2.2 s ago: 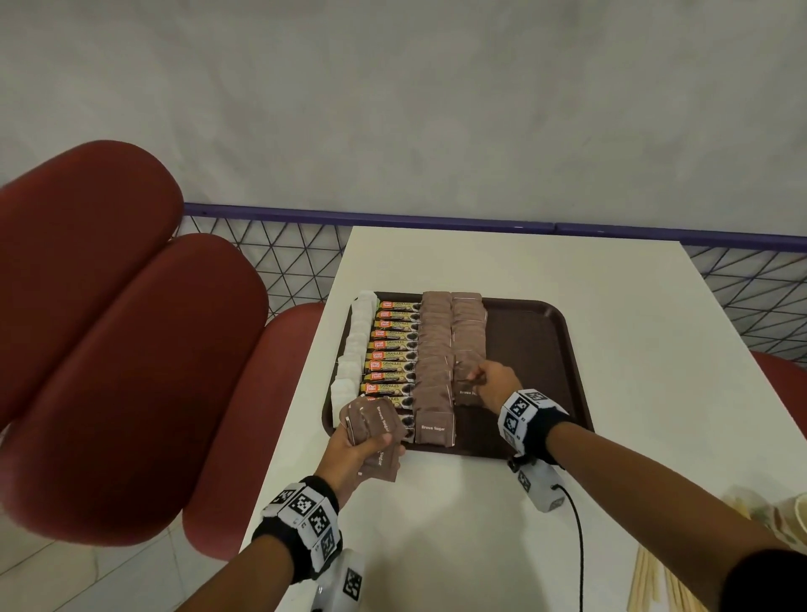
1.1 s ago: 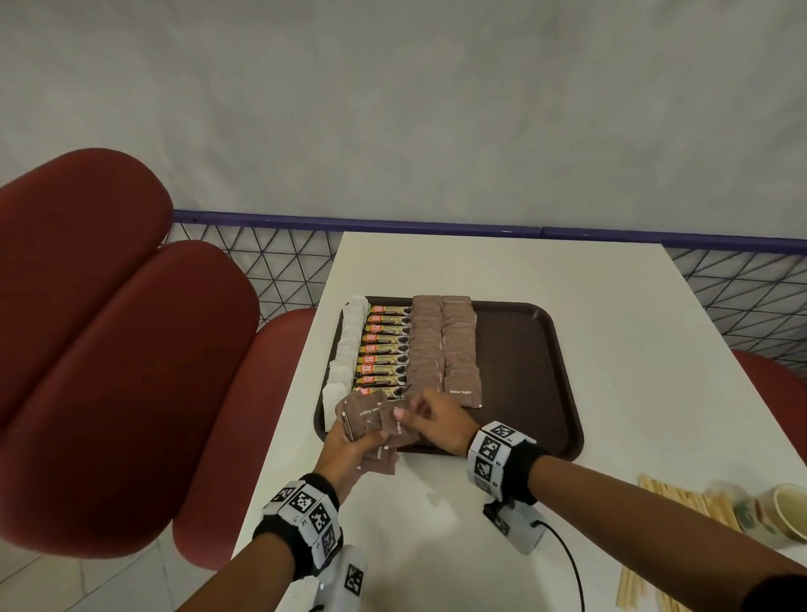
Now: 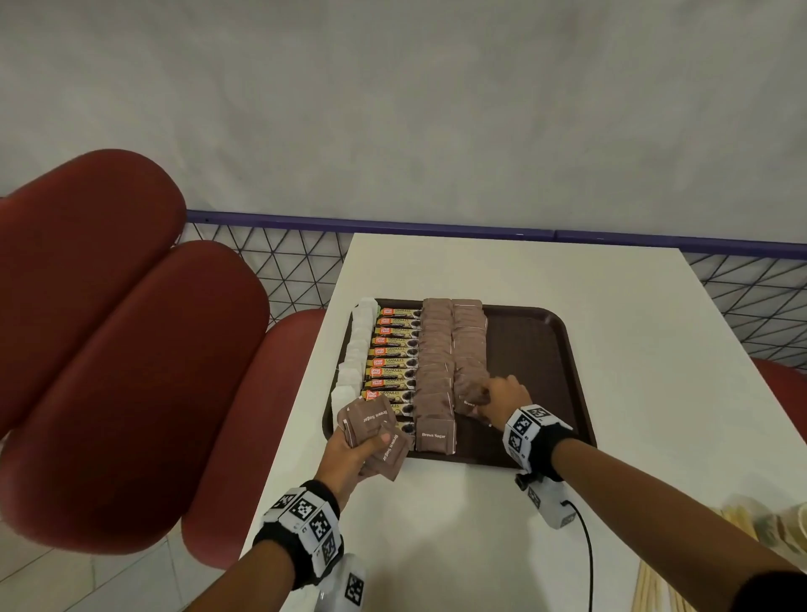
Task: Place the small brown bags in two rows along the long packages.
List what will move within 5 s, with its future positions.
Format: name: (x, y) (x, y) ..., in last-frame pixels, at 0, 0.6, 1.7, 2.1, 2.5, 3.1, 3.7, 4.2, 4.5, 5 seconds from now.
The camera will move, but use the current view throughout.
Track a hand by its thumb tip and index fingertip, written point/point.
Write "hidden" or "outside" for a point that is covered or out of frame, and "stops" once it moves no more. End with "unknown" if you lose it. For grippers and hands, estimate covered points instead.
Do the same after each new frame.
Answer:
brown sugar packet: hidden (406, 447) (474, 407) (469, 412) (468, 411) (472, 418) hidden hidden hidden hidden
brown sugar packet: hidden hidden (399, 432) (398, 433) (404, 432) (451, 382) (471, 419) (470, 421) (472, 424) (474, 429)
brown sugar packet: hidden hidden hidden hidden hidden hidden hidden (404, 438) (412, 438) (452, 390)
left hand: (388, 437)/(379, 408) (393, 438)/(387, 410) (386, 436)/(377, 408) (386, 436)/(376, 406) (395, 436)/(380, 402) (392, 431)/(389, 413) (386, 429)/(389, 413) (392, 434)/(396, 419) (402, 429)/(394, 406) (383, 432)/(390, 422)
right hand: (477, 403)/(481, 389) (451, 391)/(455, 372) (483, 407)/(473, 394) (475, 404)/(468, 382) (446, 399)/(445, 379) (450, 396)/(462, 386) (475, 419)/(476, 406) (470, 404)/(464, 379) (414, 421)/(418, 409) (455, 400)/(464, 393)

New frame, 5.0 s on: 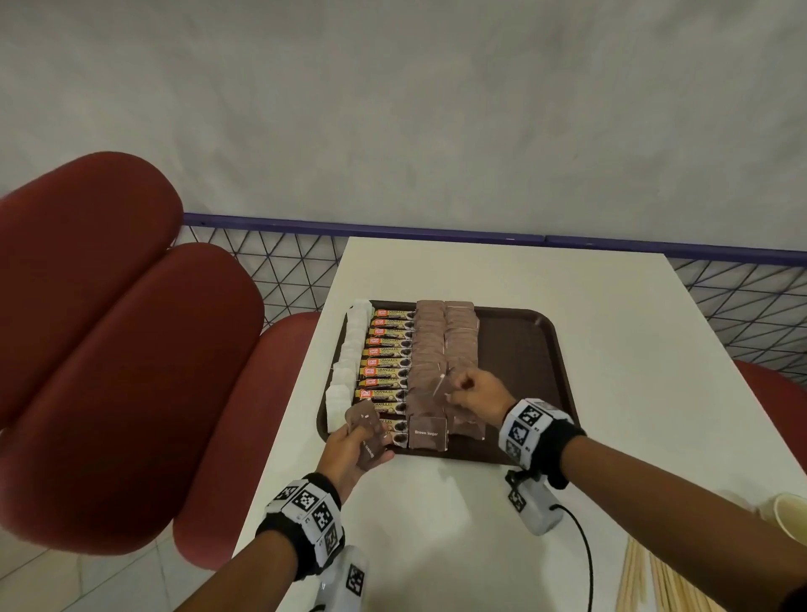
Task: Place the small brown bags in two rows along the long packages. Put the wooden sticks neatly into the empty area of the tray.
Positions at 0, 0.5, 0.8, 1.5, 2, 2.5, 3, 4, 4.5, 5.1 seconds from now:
stack of brown sugar packets: (366, 432) (368, 431) (371, 436) (377, 434) (381, 425) hidden hidden hidden hidden hidden
brown sugar packet: (444, 387) (471, 423) (464, 427) hidden hidden hidden hidden hidden hidden hidden
brown sugar packet: hidden hidden hidden (390, 437) (412, 431) (468, 434) (462, 431) (463, 436) hidden hidden
brown sugar packet: hidden hidden hidden hidden hidden (373, 421) (373, 425) (445, 404) (460, 431) (473, 437)
left hand: (376, 428)/(383, 419) (379, 427)/(385, 418) (378, 435)/(386, 422) (399, 433)/(392, 421) (404, 432)/(403, 417) (377, 420)/(379, 411) (378, 432)/(383, 422) (389, 445)/(390, 436) (388, 458)/(389, 449) (409, 492)/(414, 485)
right hand: (447, 397)/(455, 390) (474, 419)/(477, 412) (470, 421)/(464, 408) (403, 420)/(398, 402) (414, 431)/(411, 427) (480, 439)/(487, 427) (471, 429)/(473, 409) (455, 405)/(459, 401) (446, 426)/(443, 409) (501, 446)/(530, 419)

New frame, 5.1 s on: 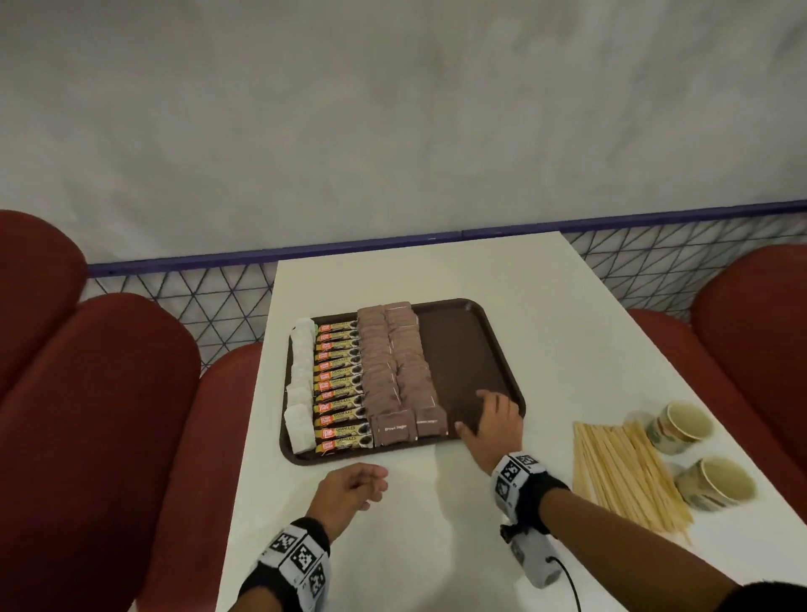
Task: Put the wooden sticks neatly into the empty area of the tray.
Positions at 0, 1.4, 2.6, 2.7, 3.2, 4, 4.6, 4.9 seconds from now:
bundle of wooden sticks: (625, 477) (605, 458) (585, 455) (584, 454) (583, 454) (576, 459) (576, 468) (572, 465)
left hand: (383, 484)/(386, 476) (552, 456)/(544, 445) (510, 463)/(508, 452) (512, 457)/(509, 451) (519, 458)/(522, 453) (489, 442)/(499, 450) (512, 461)/(522, 461) (499, 448)/(504, 451)
right hand: (457, 422)/(476, 392) (578, 455)/(627, 426) (559, 461)/(550, 438) (558, 460)/(550, 439) (554, 459)/(544, 439) (547, 467)/(539, 447) (551, 477)/(529, 455) (539, 474)/(526, 450)

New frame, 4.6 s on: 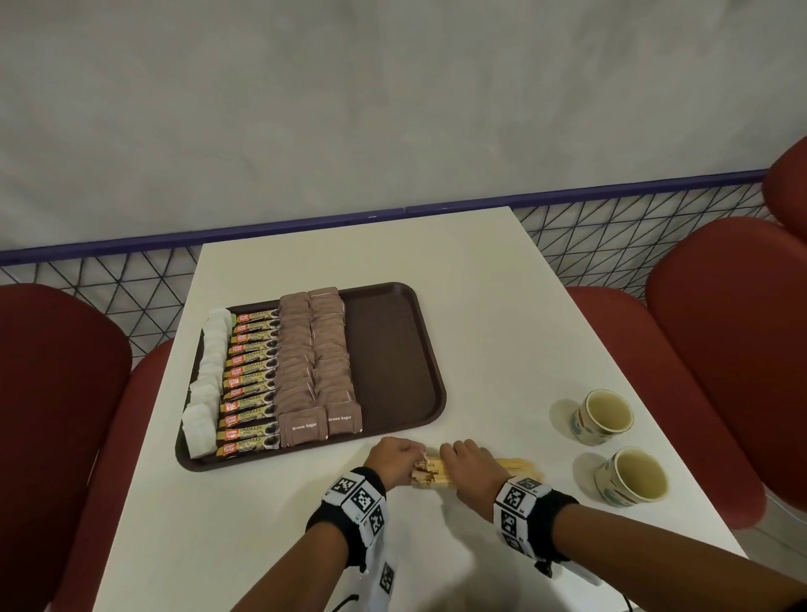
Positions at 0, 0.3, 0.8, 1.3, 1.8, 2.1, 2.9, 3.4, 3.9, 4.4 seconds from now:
bundle of wooden sticks: (475, 471) (473, 466) (439, 429) (356, 340) (357, 342) (354, 346) (359, 367) (348, 382) (341, 395) (341, 407)
left hand: (425, 458)/(435, 458) (412, 445)/(419, 447) (373, 430)/(386, 429) (331, 360)/(369, 365) (330, 360)/(362, 354) (333, 357)/(363, 350) (305, 344)/(325, 340) (328, 327)/(320, 305) (350, 354)/(322, 331) (320, 358)/(308, 334)
right hand: (465, 474)/(447, 450) (455, 470)/(445, 445) (424, 437)/(421, 412) (333, 335)/(329, 320) (323, 328)/(330, 310) (319, 339)/(330, 314) (331, 367)/(331, 349) (330, 396)/(356, 322) (320, 414)/(352, 336) (339, 447)/(341, 429)

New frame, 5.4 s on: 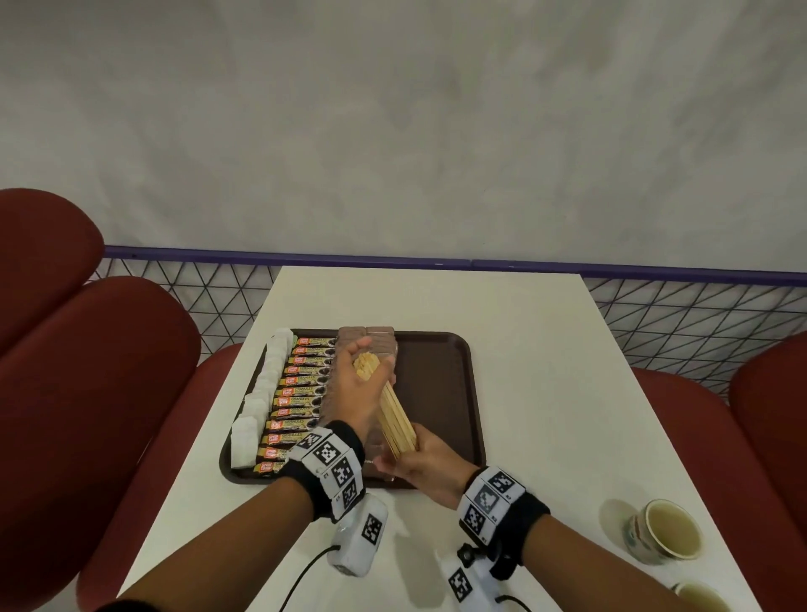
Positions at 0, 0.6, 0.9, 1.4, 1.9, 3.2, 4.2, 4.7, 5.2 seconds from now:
bundle of wooden sticks: (388, 406) (387, 400) (408, 402) (439, 409) (447, 412) (438, 411) stops
left hand: (390, 359)/(374, 339) (396, 363)/(389, 353) (420, 367)/(413, 366) (451, 399)/(439, 397) (457, 401)/(454, 403) (427, 392)/(416, 400) (402, 382)/(408, 383) (401, 365)/(417, 356) (403, 369)/(423, 361)
right hand: (382, 471)/(382, 432) (377, 437)/(392, 419) (403, 436)/(407, 428) (423, 429)/(441, 417) (463, 413)/(454, 414) (443, 404)/(430, 405) (432, 410)/(415, 396) (432, 452)/(406, 437) (414, 469)/(401, 453)

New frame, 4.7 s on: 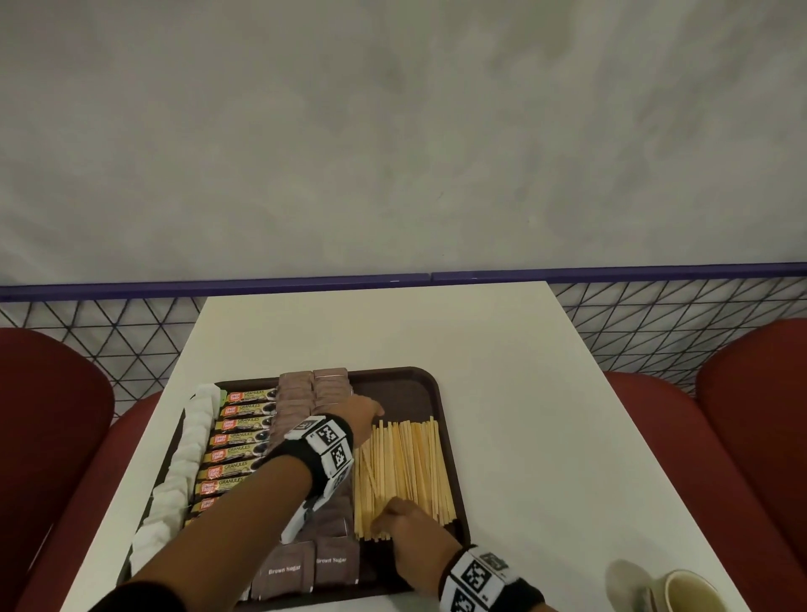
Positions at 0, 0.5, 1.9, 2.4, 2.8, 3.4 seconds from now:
left hand: (358, 419)/(378, 402) (361, 423)/(384, 407) (392, 417)/(409, 397) (403, 419)/(423, 402) (402, 418)/(421, 404) (377, 423)/(396, 416)
right hand: (404, 535)/(370, 515) (384, 563)/(365, 539) (419, 559)/(408, 579) (433, 555)/(419, 566) (417, 557)/(405, 567) (372, 572)/(371, 589)

